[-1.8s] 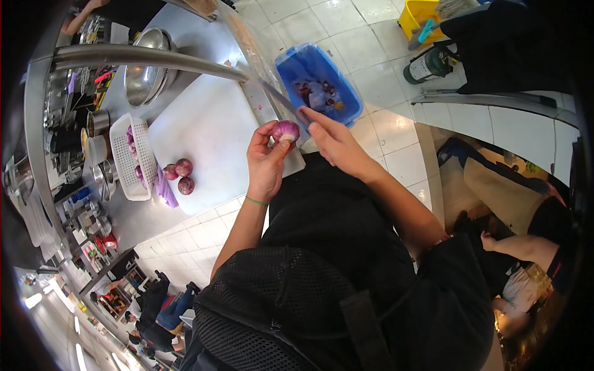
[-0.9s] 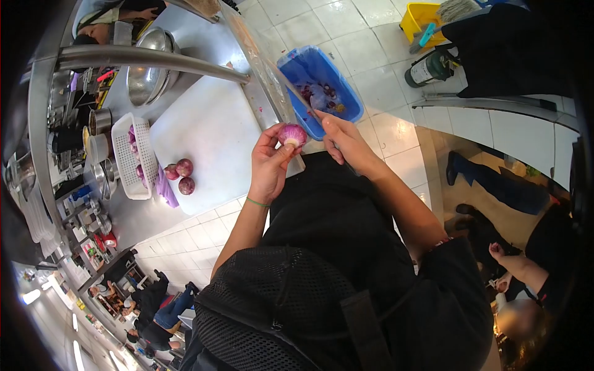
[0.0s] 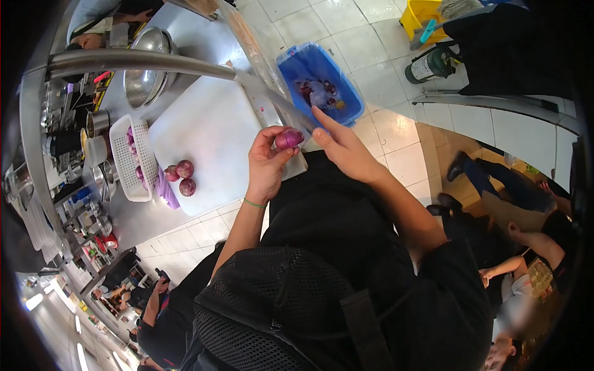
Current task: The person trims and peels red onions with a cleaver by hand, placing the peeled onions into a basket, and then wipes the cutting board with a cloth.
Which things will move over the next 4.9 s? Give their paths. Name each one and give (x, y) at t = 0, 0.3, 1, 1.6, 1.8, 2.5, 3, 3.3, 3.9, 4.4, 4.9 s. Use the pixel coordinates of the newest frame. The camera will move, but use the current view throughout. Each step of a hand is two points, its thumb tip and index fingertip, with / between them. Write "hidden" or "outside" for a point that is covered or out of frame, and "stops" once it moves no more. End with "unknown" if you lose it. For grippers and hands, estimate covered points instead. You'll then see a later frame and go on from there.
steel cleaver: (281, 104) (254, 146) (277, 93) (303, 90) (294, 93) (301, 87) (281, 96) (269, 101) (274, 121) (263, 148) (260, 146)
red onion: (289, 139) (288, 130) (286, 140) (284, 133) (281, 129) (282, 131) (282, 137) (281, 139) (279, 136) (290, 129) (288, 130)
left hand: (294, 148)/(285, 126) (285, 144)/(281, 124) (288, 151)/(278, 121) (293, 146)/(276, 119) (289, 139)/(270, 113) (290, 144)/(272, 114) (278, 144)/(274, 117) (279, 145)/(274, 117) (282, 133)/(280, 121) (290, 135)/(288, 120) (284, 138)/(286, 123)
right hand: (316, 129)/(314, 110) (294, 168)/(305, 117) (319, 125)/(307, 119) (331, 107)/(325, 140) (323, 115)/(305, 123) (327, 108)/(309, 112) (309, 119)/(303, 111) (306, 125)/(309, 105) (303, 142)/(315, 110) (298, 167)/(312, 118) (295, 169)/(307, 123)

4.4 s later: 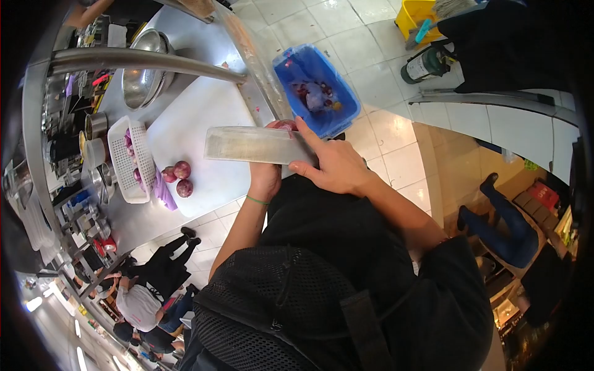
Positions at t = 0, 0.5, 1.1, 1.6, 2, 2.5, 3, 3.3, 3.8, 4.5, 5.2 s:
steel cleaver: (258, 146) (255, 143) (250, 148) (288, 100) (252, 142) (257, 147) (275, 112) (252, 146) (271, 103) (273, 106) (251, 150)
red onion: (285, 127) (283, 128) (278, 132) (283, 143) (282, 133) (283, 132) (282, 145) (281, 135) (285, 144) (286, 142) (282, 134)
left hand: (285, 132)/(283, 119) (279, 135)/(281, 121) (275, 140)/(277, 128) (278, 139)/(280, 128) (277, 137)/(279, 125) (281, 140)/(279, 125) (277, 144)/(278, 127) (279, 144)/(276, 125) (280, 143)/(280, 127) (275, 141)/(278, 131) (269, 143)/(276, 131)
right hand: (293, 163)/(306, 115) (290, 165)/(301, 121) (285, 168)/(293, 122) (313, 121)/(301, 118) (290, 166)/(299, 122) (293, 168)/(301, 124) (309, 137)/(303, 122) (292, 166)/(296, 128) (309, 126)/(304, 112) (303, 135)/(293, 125) (286, 170)/(298, 121)

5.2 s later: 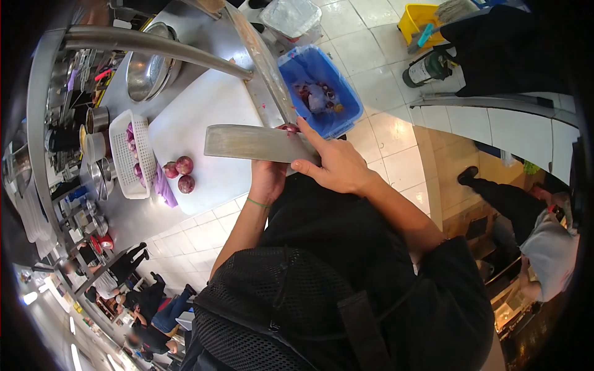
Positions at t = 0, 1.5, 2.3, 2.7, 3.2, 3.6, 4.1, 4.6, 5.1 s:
steel cleaver: (258, 144) (265, 121) (271, 116) (261, 151) (284, 106) (261, 155) (266, 140) (276, 110) (262, 139)
red onion: (289, 130) (288, 150) (289, 146) (291, 134) (290, 150) (292, 137) (295, 133) (296, 143) (295, 143)
left hand: (276, 138)/(283, 127) (278, 139)/(284, 128) (278, 140)/(289, 128) (282, 142)/(287, 126) (278, 148)/(291, 133) (274, 141)/(292, 131) (283, 143)/(290, 127) (287, 142)/(297, 124) (287, 142)/(295, 132)
right hand: (293, 165)/(306, 117) (305, 143)/(311, 114) (314, 142)/(313, 114) (299, 173)/(310, 124) (318, 133)/(313, 115) (300, 176)/(308, 123) (305, 167)/(311, 125) (318, 144)/(322, 111) (303, 165)/(311, 118)

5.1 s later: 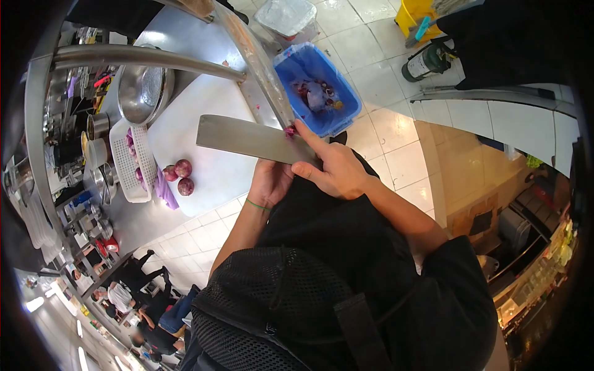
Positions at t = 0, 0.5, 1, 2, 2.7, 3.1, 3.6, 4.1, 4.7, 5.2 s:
steel cleaver: (253, 141) (289, 99) (252, 148) (260, 125) (259, 145) (273, 111) (259, 136) (293, 92) (254, 138) (274, 95)
red onion: (288, 143) (288, 143) (286, 133) (278, 148) (289, 131) (288, 141) (290, 127) (288, 140) (286, 143) (285, 145)
left hand: (280, 143)/(288, 132) (281, 141)/(292, 128) (279, 139)/(286, 126) (295, 144)/(283, 120) (289, 135)/(288, 121) (294, 144)/(286, 123) (286, 133)/(287, 121) (278, 136)/(290, 129) (274, 136)/(287, 127) (277, 144)/(287, 127)
right hand: (294, 166)/(302, 117) (317, 118)/(308, 116) (288, 169)/(302, 117) (295, 156)/(301, 121) (295, 170)/(308, 123) (308, 140)/(303, 122) (293, 163)/(309, 119) (324, 113)/(304, 126) (289, 165)/(305, 119) (307, 124)/(304, 112)

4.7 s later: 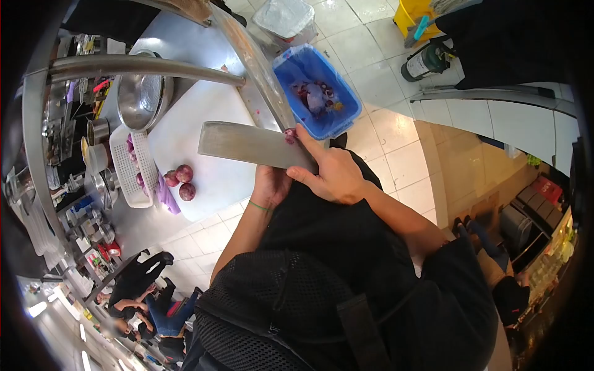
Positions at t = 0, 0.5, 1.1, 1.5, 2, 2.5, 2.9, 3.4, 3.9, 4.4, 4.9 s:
steel cleaver: (254, 145) (274, 101) (254, 156) (293, 96) (268, 119) (269, 120) (260, 146) (293, 96) (261, 147) (266, 120) (266, 113)
red onion: (287, 148) (285, 151) (287, 142) (286, 144) (287, 148) (287, 144) (291, 134) (290, 139) (290, 134) (284, 147) (286, 142)
left hand: (275, 141)/(288, 132) (278, 150)/(287, 132) (280, 146)/(289, 139) (288, 147)/(286, 126) (289, 144)/(284, 122) (289, 143)/(283, 125) (288, 140)/(283, 123) (295, 143)/(284, 123) (292, 141)/(281, 124) (300, 144)/(287, 124) (297, 147)/(283, 126)
right hand: (290, 171)/(305, 124) (308, 130)/(304, 116) (293, 179)/(297, 135) (320, 120)/(304, 124) (309, 148)/(320, 116) (303, 150)/(307, 132) (296, 166)/(311, 125) (321, 117)/(307, 126) (296, 169)/(308, 127) (308, 149)/(316, 116) (302, 139)/(302, 124)

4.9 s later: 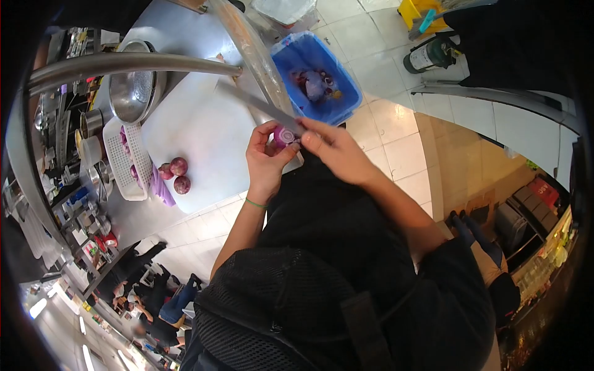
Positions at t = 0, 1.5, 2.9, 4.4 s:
steel cleaver: (264, 108) (252, 115) (264, 130) (283, 124)
red onion: (284, 137) (238, 146) hidden hidden
left hand: (295, 143)/(281, 120) (231, 141)/(241, 133) (270, 124)/(267, 117) (154, 200)/(144, 194)
right hand: (302, 136)/(301, 119) (290, 140)/(304, 91) (326, 87)/(326, 77) (299, 178)/(301, 155)

